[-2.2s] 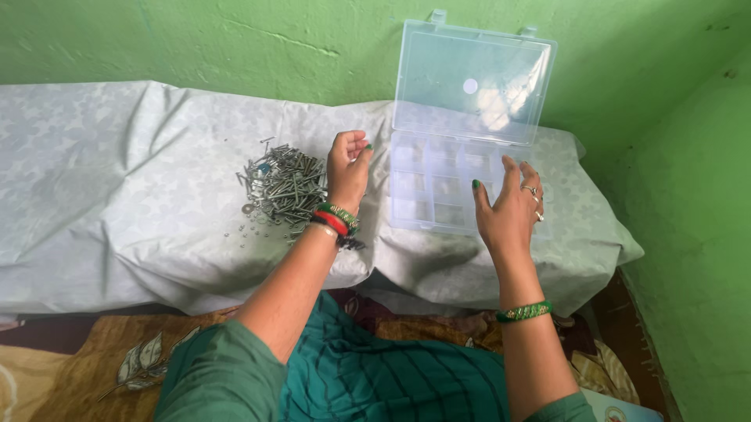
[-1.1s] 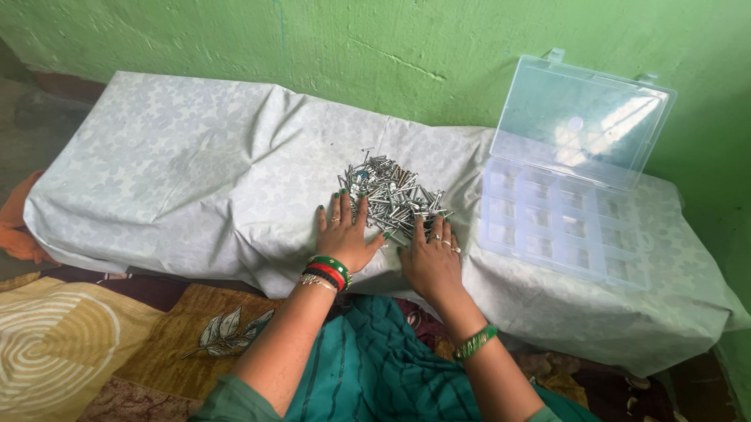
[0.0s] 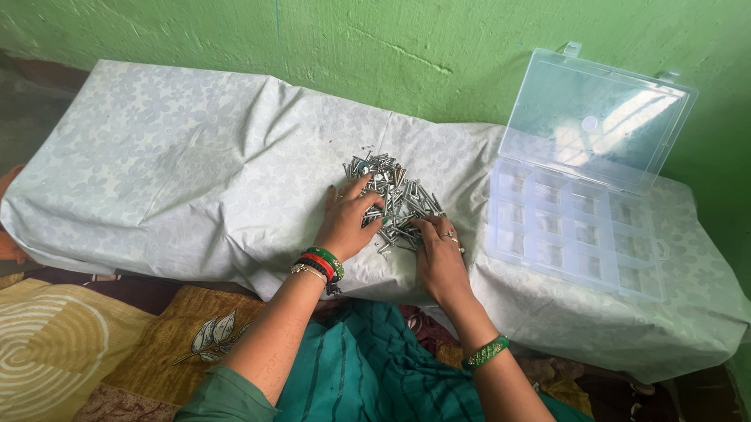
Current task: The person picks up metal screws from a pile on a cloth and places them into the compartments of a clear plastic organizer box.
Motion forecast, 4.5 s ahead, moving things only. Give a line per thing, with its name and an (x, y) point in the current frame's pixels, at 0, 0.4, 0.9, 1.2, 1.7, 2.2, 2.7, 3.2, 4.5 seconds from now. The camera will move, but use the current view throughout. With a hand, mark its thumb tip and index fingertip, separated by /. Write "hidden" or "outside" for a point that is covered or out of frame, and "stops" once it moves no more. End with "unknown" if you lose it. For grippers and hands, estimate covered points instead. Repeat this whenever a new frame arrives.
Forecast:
bunch of long silver screws: hidden hidden (368, 208) (366, 198) (372, 205) (379, 204) (393, 206) (372, 201) (366, 199)
left hand: (379, 222)/(377, 209) (376, 225)/(369, 226) (365, 193)/(365, 188) (371, 201)/(371, 187) (378, 211)/(377, 194) (377, 206)/(385, 192) (388, 216)/(395, 194) (373, 207)/(376, 183) (370, 206)/(369, 183)
right hand: (423, 245)/(414, 220) (424, 246)/(416, 232) (419, 245)/(419, 236) (425, 243)/(422, 233) (423, 209)/(420, 196) (417, 206)/(419, 204) (402, 215)/(402, 203) (427, 224)/(419, 214) (398, 237)/(390, 232)

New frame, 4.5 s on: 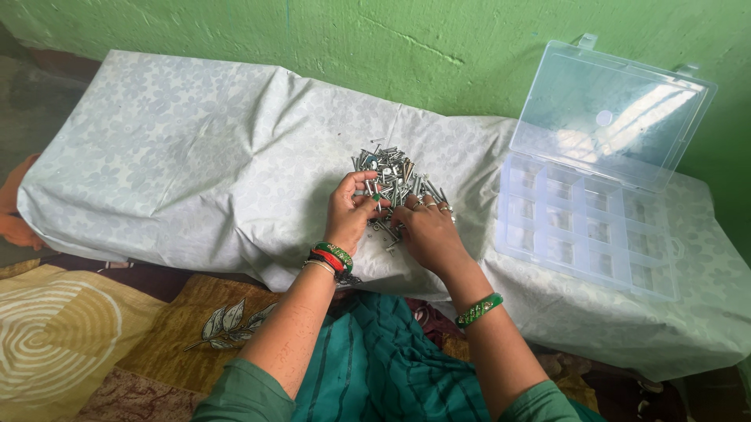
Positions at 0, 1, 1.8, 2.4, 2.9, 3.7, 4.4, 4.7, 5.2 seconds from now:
bunch of long silver screws: (373, 191) (384, 189) (351, 180) (367, 184) stops
left hand: (377, 199)/(377, 175) (383, 203)/(382, 176) (355, 183)/(345, 163) (373, 189)/(368, 170) stops
right hand: (405, 230)/(397, 224) (393, 189)/(395, 188) (395, 209)/(389, 203) (462, 198)/(452, 191) (433, 225)/(432, 221) (402, 191)/(408, 191) (387, 212)/(381, 196) (393, 223)/(393, 201) (402, 236)/(412, 199)

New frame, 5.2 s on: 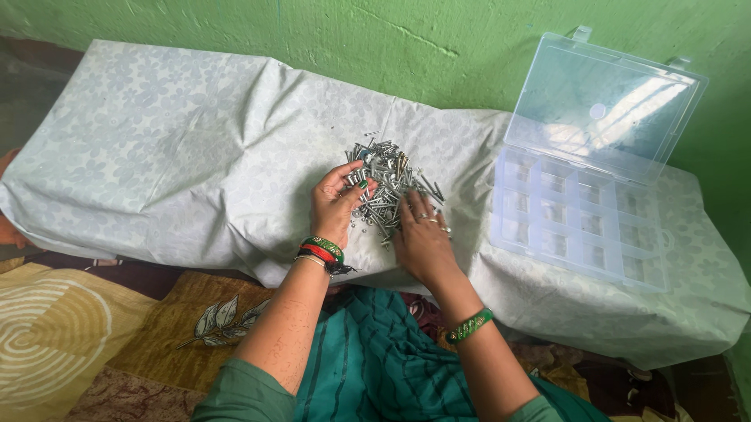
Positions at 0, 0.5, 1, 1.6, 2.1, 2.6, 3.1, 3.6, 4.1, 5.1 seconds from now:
bunch of long silver screws: (358, 178) (359, 176) (361, 180) (373, 185) (355, 174) (353, 174) (356, 174) (358, 174) (370, 185) (387, 193)
left hand: (365, 184)/(361, 162) (363, 183)/(362, 162) (367, 188)/(368, 166) (375, 196)/(377, 172) (358, 180)/(354, 162) (358, 180)/(353, 161) (360, 182)/(356, 161) (362, 183)/(358, 162) (372, 194)/(373, 170) (385, 205)/(393, 181)
right hand: (394, 232)/(404, 194) (439, 208)/(430, 197) (405, 188)/(406, 180) (390, 189)/(383, 175) (380, 224)/(369, 195) (430, 214)/(415, 195) (447, 236)/(444, 223) (442, 227)/(436, 217) (434, 225)/(430, 219) (395, 199)/(394, 188)

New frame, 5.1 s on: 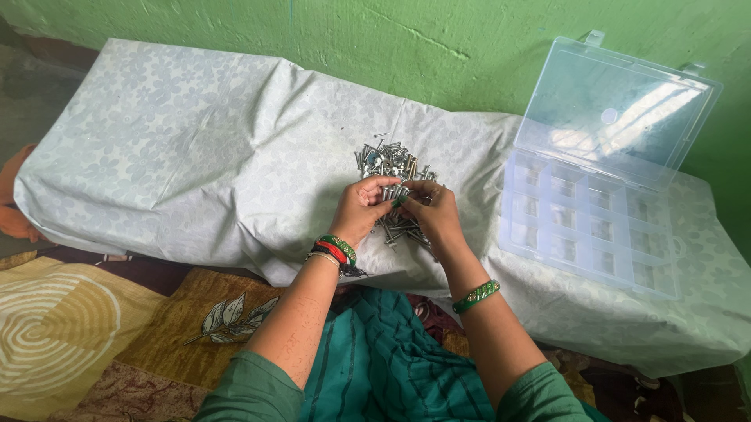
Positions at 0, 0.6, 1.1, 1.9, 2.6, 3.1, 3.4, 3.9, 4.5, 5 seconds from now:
bunch of long silver screws: (395, 193) (433, 195) (492, 227) (527, 236) (553, 222) (557, 218) (560, 213) (559, 206) (552, 202) (561, 211)
left hand: (393, 205)/(402, 182) (427, 205)/(441, 184) (489, 231)/(520, 197) (528, 234)/(567, 196) (547, 222)/(587, 164) (555, 216)/(568, 154) (552, 220)/(561, 152) (553, 186)/(552, 203) (541, 197)/(535, 199) (555, 213)/(548, 198)
right hand: (404, 200)/(403, 189) (445, 194)/(444, 196) (502, 222)/(500, 206) (540, 223)/(536, 225) (559, 214)/(556, 213) (560, 215)/(558, 203) (554, 205)/(550, 204) (575, 197)/(570, 197) (566, 202)/(562, 196) (578, 204)/(573, 208)

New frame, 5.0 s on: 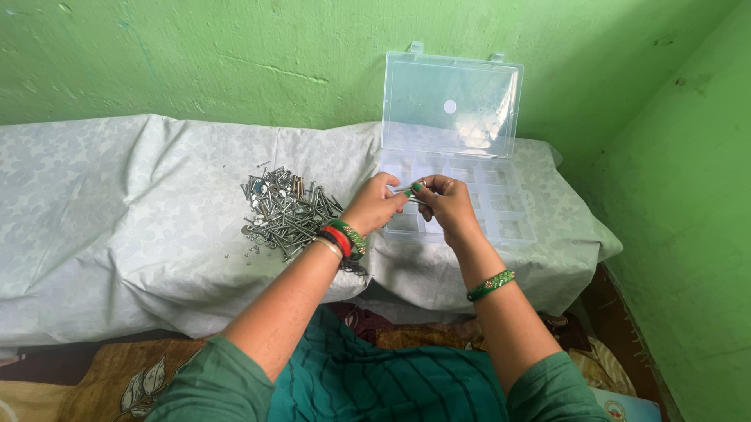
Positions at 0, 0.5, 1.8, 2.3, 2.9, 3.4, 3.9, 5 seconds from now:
bunch of long silver screws: (408, 195) (393, 216) (399, 224) stops
left hand: (405, 197)/(399, 186) (379, 208)/(385, 200) (385, 220)/(386, 220) (388, 220)/(387, 221) (389, 222)/(384, 226) (386, 224)/(385, 216) (381, 222)/(385, 223) (387, 223)/(386, 225)
right hand: (417, 186)/(415, 190) (393, 209)/(398, 209) (411, 228)/(406, 218) (413, 224)/(404, 220) (414, 228)/(404, 223) (404, 230)/(399, 216) (412, 224)/(404, 217) (415, 219)/(405, 214)

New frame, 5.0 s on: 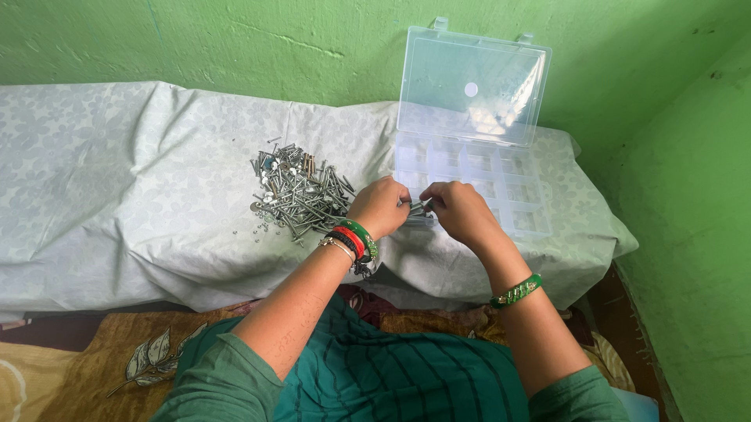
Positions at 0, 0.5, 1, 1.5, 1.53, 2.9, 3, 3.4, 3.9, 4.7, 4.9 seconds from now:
single silver screw: hidden hidden hidden hidden hidden hidden hidden (349, 230) (346, 208) (345, 205) (337, 208)
single silver screw: hidden hidden hidden hidden hidden hidden hidden hidden (318, 225) (320, 205) (327, 222)
left hand: (406, 206)/(404, 208) (407, 204)/(408, 206) (375, 200)/(379, 184) (276, 210)/(273, 197) (276, 212)/(273, 198) (278, 221)/(287, 202) (286, 227)/(294, 214) (290, 226)/(290, 219) (312, 228)/(316, 222) (316, 207)/(316, 206) (327, 212)/(329, 213)
right hand: (436, 204)/(424, 197) (432, 207)/(419, 199) (423, 199)/(417, 188) (354, 209)/(342, 199) (347, 216)/(336, 202) (347, 227)/(335, 202) (348, 224)/(341, 213) (333, 232)/(339, 226) (345, 210)/(341, 209) (345, 208)/(344, 204) (338, 212)/(337, 207)

